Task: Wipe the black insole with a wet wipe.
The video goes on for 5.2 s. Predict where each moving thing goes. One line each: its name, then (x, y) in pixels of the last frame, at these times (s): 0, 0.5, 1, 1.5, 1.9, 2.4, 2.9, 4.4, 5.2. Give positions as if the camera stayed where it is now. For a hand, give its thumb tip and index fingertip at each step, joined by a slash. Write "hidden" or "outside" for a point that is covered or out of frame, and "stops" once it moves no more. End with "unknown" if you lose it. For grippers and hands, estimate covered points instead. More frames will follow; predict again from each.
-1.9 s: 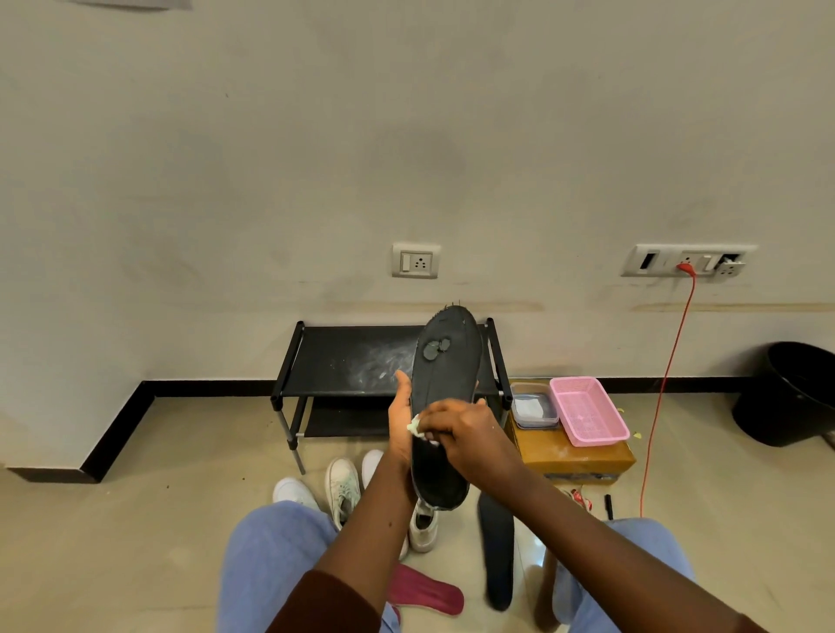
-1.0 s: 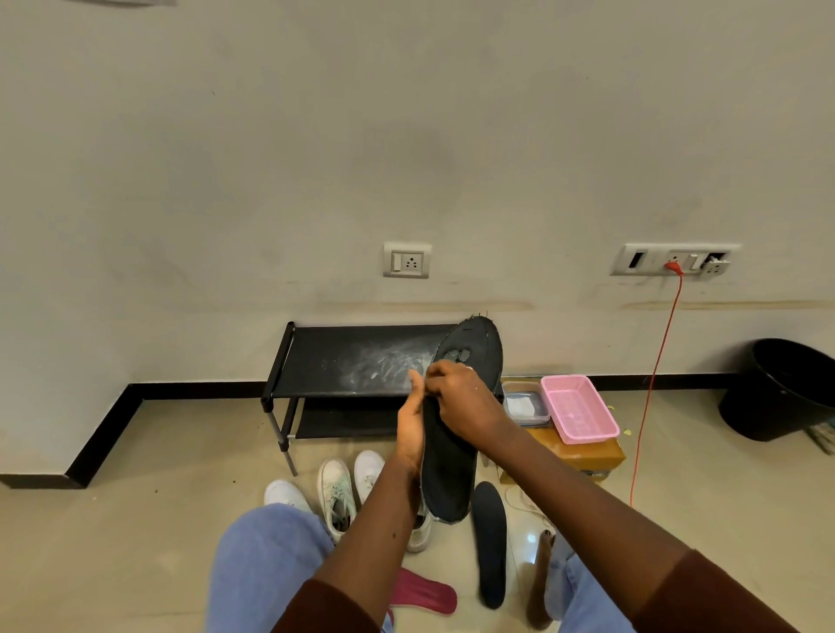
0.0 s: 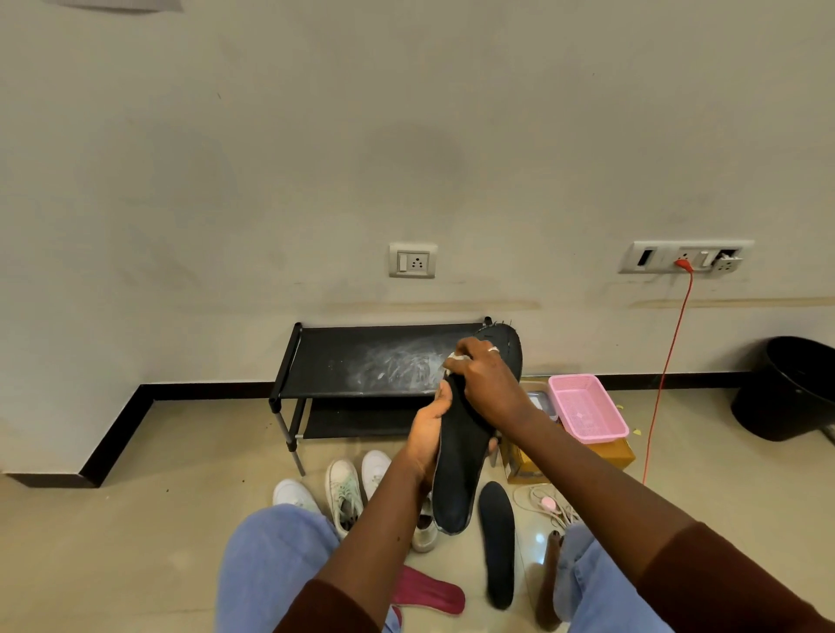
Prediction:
black insole with gray patches: (467, 426) (468, 430) (454, 415) (465, 421) (471, 420) (465, 421) (463, 420) (454, 409) (452, 402)
crumpled white wet wipe: (454, 359) (492, 330) (440, 382) (462, 336) (502, 323) (497, 326) (464, 341) (472, 359) (467, 357)
left hand: (452, 384)/(484, 398) (445, 383)/(471, 381) (433, 370)/(469, 382) (441, 382)/(483, 395) (446, 383)/(485, 397) (438, 384)/(481, 397) (433, 383)/(477, 390) (422, 379)/(463, 385) (418, 375)/(459, 378)
right hand: (470, 376)/(454, 374) (505, 336)/(491, 328) (456, 406)/(441, 396) (470, 339)/(464, 331) (509, 333)/(505, 327) (509, 337)/(504, 326) (485, 352)/(476, 334) (482, 370)/(476, 354) (473, 365)/(473, 353)

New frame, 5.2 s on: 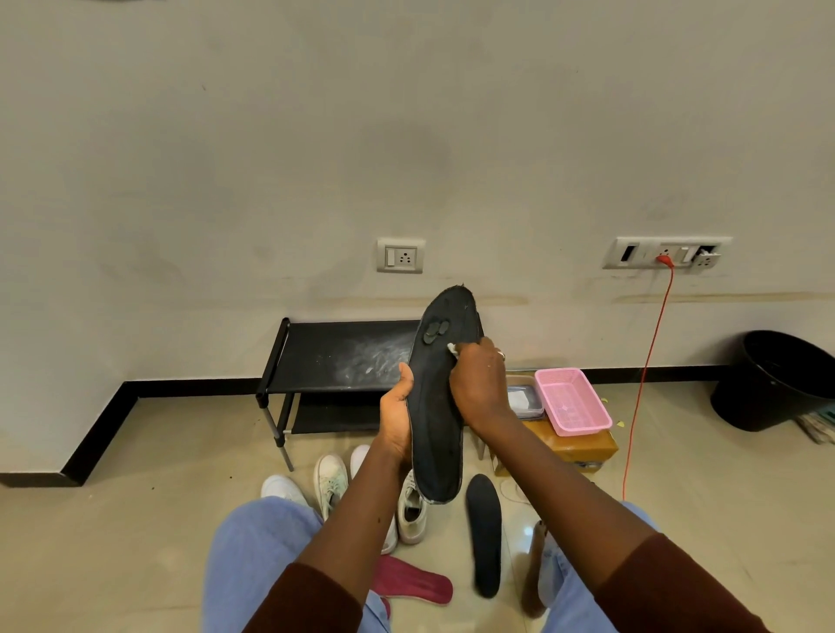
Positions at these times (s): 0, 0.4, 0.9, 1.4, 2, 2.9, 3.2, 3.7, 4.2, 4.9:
black insole with gray patches: (437, 393) (437, 389) (431, 390) (426, 381) (422, 373) (416, 368) (407, 364) (422, 377) (418, 369) (425, 358)
crumpled white wet wipe: (453, 348) (448, 352) (442, 357) (434, 368) (425, 374) (424, 370) (416, 406) (436, 364) (413, 433) (414, 416)
left hand: (403, 367)/(444, 369) (392, 358)/(445, 368) (403, 365)/(445, 372) (405, 357)/(444, 362) (397, 351)/(438, 356) (379, 352)/(428, 352) (372, 350)/(422, 350) (412, 385)/(441, 376) (396, 353)/(438, 353) (399, 352)/(452, 360)
right hand: (458, 357)/(458, 346) (410, 371)/(403, 371) (444, 362)/(447, 354) (439, 365)/(439, 361) (432, 372)/(427, 362) (428, 371)/(422, 359) (428, 402)/(416, 387) (443, 361)/(441, 346) (416, 431)/(410, 425) (429, 421)/(412, 412)

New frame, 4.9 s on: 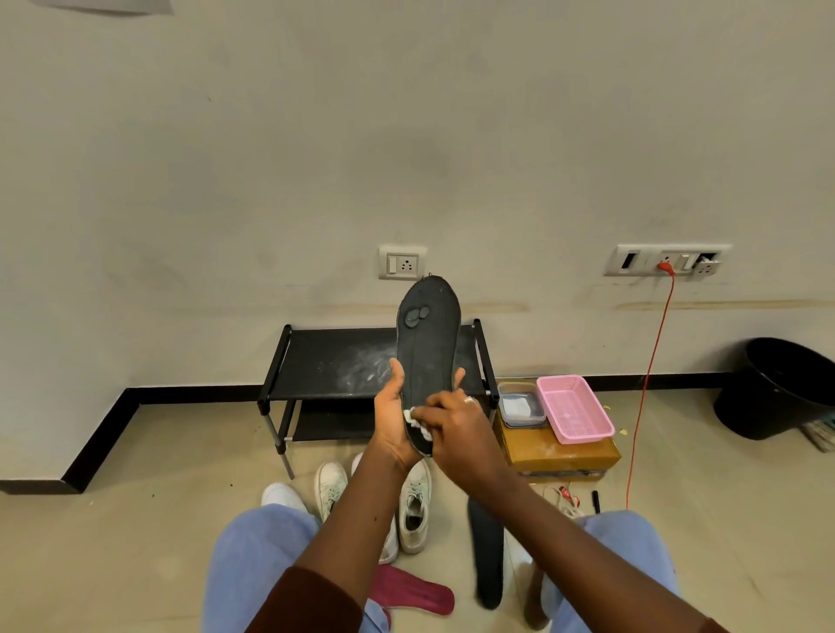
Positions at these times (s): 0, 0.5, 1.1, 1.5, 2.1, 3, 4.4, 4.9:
black insole with gray patches: (427, 365) (434, 367) (414, 367) (410, 370) (444, 396) (441, 388) (430, 417) (423, 410)
crumpled white wet wipe: (416, 423) (438, 370) (424, 440) (411, 444) (446, 361) (441, 373) (405, 418) (415, 434)
left hand: (401, 359)/(454, 367) (411, 373)/(459, 378) (390, 375)/(437, 380) (385, 377)/(426, 379) (424, 395)/(462, 407) (432, 398)/(457, 398) (391, 377)/(442, 398) (396, 372)/(449, 381)
right hand: (431, 429)/(414, 419) (452, 364)/(441, 347) (437, 456)/(427, 436) (422, 463)/(413, 443) (464, 363)/(451, 347) (452, 376)/(443, 361) (416, 437)/(401, 428) (429, 453)/(416, 434)

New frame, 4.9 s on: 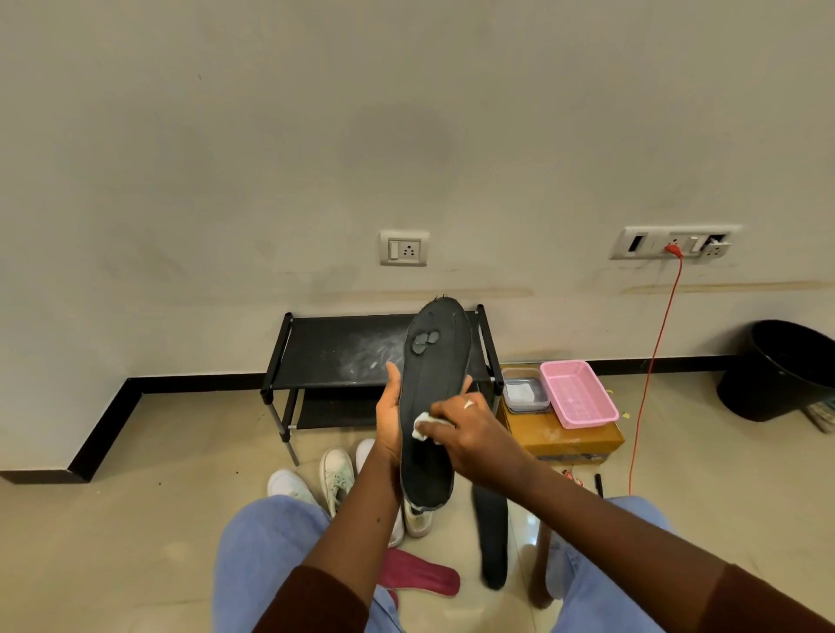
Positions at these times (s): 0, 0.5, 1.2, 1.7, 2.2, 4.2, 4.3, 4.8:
black insole with gray patches: (431, 401) (446, 415) (455, 418) (457, 420) (443, 391) (450, 403) (447, 401) (423, 383)
crumpled white wet wipe: (423, 426) (469, 322) (475, 318) (479, 321) (419, 404) (460, 340) (457, 338) (427, 426)
left hand: (402, 362)/(456, 371) (438, 384)/(472, 377) (440, 382)/(475, 383) (450, 374)/(481, 380) (398, 356)/(466, 369) (433, 367)/(468, 368) (428, 368)/(461, 366) (395, 360)/(436, 358)
right hand: (437, 445)/(424, 426) (483, 322)/(471, 308) (495, 320)/(479, 303) (492, 327)/(481, 309) (428, 407)/(419, 400) (468, 350)/(455, 338) (467, 343)/(453, 329) (434, 421)/(428, 417)

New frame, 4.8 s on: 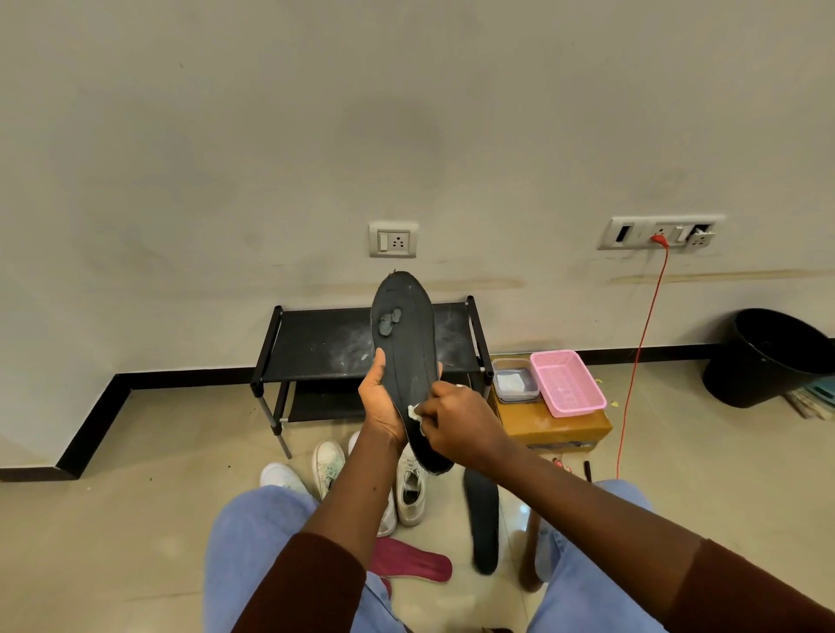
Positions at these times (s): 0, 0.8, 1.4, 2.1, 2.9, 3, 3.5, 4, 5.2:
black insole with gray patches: (411, 372) (434, 388) (445, 400) (448, 401) (430, 385) (418, 376) (422, 387) (429, 424) (450, 492)
crumpled white wet wipe: (415, 414) (447, 334) (467, 304) (449, 316) (408, 380) (405, 405) (412, 389) (441, 417) (453, 506)
left hand: (383, 350)/(423, 346) (407, 359)/(445, 363) (423, 362)/(460, 372) (426, 359)/(466, 370) (398, 349)/(451, 362) (382, 344)/(437, 350) (384, 356)/(431, 360) (404, 390)/(439, 404) (445, 503)/(444, 499)
right hand: (422, 408)/(415, 405) (455, 334)/(451, 334) (487, 310)/(474, 300) (458, 315)/(445, 302) (425, 390)/(409, 381) (419, 411)/(405, 402) (424, 401)/(416, 385) (453, 413)/(444, 400) (460, 506)/(457, 507)

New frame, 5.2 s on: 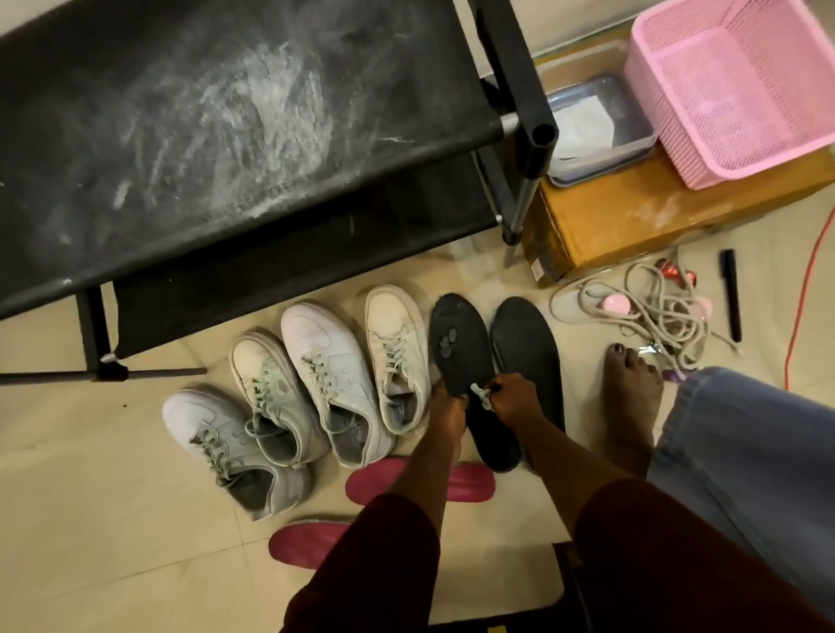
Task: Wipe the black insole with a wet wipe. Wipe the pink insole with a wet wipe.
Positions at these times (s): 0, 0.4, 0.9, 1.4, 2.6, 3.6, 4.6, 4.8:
crumpled white wet wipe: (481, 394) (480, 423) (455, 490) (454, 522) hidden hidden hidden hidden
pink insole: (411, 480) (411, 480) (412, 481) (407, 512) hidden hidden hidden hidden
left hand: (466, 401)/(464, 386) (443, 447)/(451, 440) (445, 483)/(447, 486) (421, 517)/(439, 507) unknown
right hand: (493, 393)/(488, 391) (483, 418)/(484, 410) (449, 485)/(454, 471) (448, 506)/(448, 503) unknown

